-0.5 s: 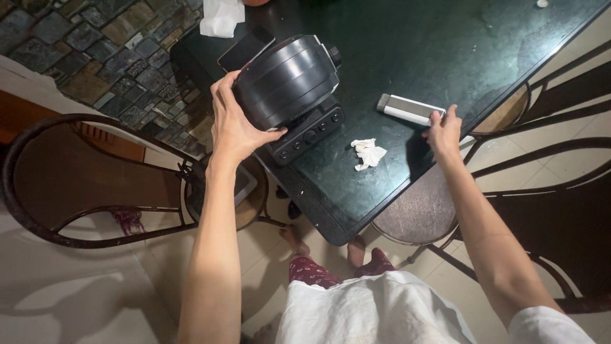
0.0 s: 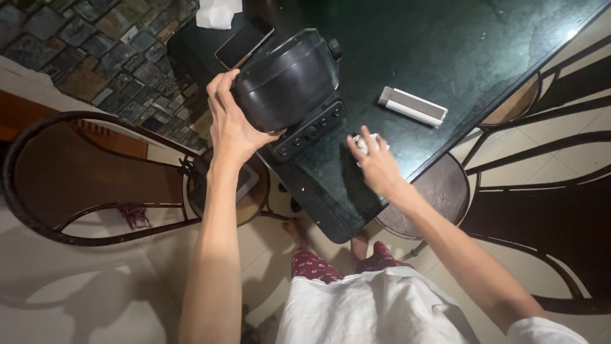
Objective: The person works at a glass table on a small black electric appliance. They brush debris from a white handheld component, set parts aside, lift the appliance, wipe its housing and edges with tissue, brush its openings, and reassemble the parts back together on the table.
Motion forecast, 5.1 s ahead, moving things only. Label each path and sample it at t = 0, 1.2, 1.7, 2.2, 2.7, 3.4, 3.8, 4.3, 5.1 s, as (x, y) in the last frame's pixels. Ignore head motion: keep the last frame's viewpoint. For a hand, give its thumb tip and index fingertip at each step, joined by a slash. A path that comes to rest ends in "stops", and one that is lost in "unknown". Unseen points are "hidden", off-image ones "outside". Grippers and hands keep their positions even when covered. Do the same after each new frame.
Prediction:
small black desk fan: (289, 89) (286, 90) (283, 87) (279, 89) (274, 89) (275, 95) (274, 98) (282, 100) (284, 99)
crumpled white tissue: (367, 144) hidden hidden hidden (330, 83) (336, 85) (341, 45) (321, 48) (320, 54)
left hand: (279, 128)/(234, 71) (288, 131)/(232, 76) (284, 136)/(226, 74) (274, 129)/(226, 75) (267, 132)/(225, 76) (267, 134)/(222, 81) (262, 136)/(218, 79) (272, 133)/(225, 79) (274, 135)/(229, 79)
right hand: (367, 162)/(352, 136) (276, 127)/(278, 106) (268, 142)/(263, 124) (313, 118)/(309, 107) (320, 117)/(317, 108) (325, 117)/(321, 108) (341, 59)/(337, 44) (322, 59)/(323, 51) (323, 65)/(325, 57)

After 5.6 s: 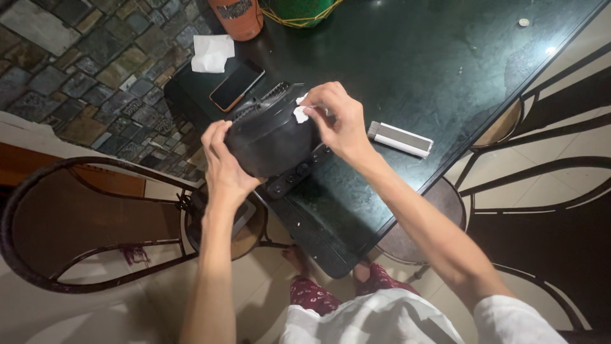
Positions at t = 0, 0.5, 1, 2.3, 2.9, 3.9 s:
small black desk fan: (276, 137) (278, 134) (275, 133) (262, 134) (264, 131) (284, 135)
crumpled white tissue: (302, 110) (326, 116) (320, 110) (310, 132) (318, 138) (331, 149)
left hand: (268, 169)/(225, 121) (267, 170)/(225, 117) (264, 169)/(222, 117) (255, 172)/(212, 118) (257, 171)/(213, 114) (297, 195)/(253, 155)
right hand: (310, 107)/(312, 101) (329, 118)/(330, 116) (322, 112)/(324, 110) (310, 138)/(311, 133) (322, 135)/(323, 132) (333, 141)/(334, 141)

